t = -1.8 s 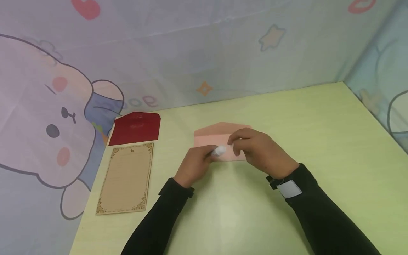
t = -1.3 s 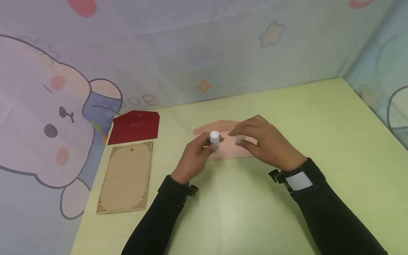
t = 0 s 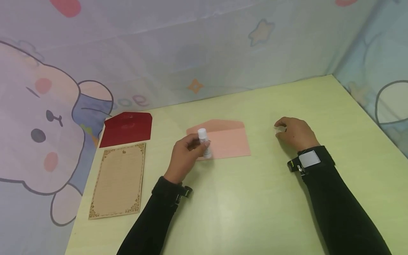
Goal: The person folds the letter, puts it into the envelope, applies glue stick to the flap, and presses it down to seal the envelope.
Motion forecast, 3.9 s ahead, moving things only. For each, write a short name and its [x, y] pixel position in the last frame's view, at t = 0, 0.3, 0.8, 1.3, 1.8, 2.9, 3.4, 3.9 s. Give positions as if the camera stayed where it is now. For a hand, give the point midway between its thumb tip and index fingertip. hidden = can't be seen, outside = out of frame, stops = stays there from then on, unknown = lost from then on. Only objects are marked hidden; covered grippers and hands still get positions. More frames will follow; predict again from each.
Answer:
white glue stick: [205, 143] [205, 143] [207, 142] [213, 145] [213, 145] [215, 147] [232, 123] [222, 125]
left hand: [213, 140] [213, 140] [215, 142] [218, 146] [220, 144] [218, 146] [215, 143] [213, 154]
right hand: [276, 130] [275, 126] [223, 151] [223, 153] [225, 152] [222, 154] [233, 126] [224, 124]

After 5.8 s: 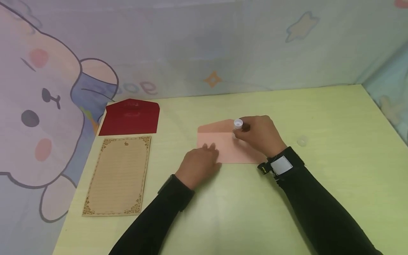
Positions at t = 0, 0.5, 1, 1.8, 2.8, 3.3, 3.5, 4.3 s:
white glue stick: [237, 127] [224, 130] [235, 128] [232, 130] [231, 133] [228, 132] [235, 131] [244, 126]
right hand: [242, 133] [227, 132] [238, 133] [234, 132] [235, 134] [234, 134] [240, 133] [246, 125]

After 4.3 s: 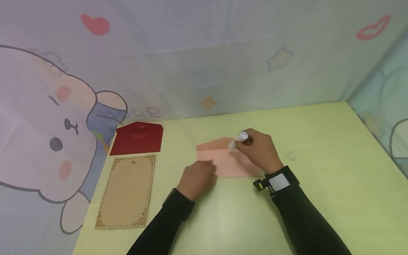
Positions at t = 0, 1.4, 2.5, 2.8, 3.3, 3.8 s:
white glue stick: [238, 141] [228, 165] [225, 166] [226, 166] [229, 164] [272, 152]
left hand: [216, 171] [233, 161] [230, 161] [229, 161] [233, 161] [161, 150]
right hand: [240, 141] [233, 176] [238, 177] [237, 178] [232, 174] [273, 159]

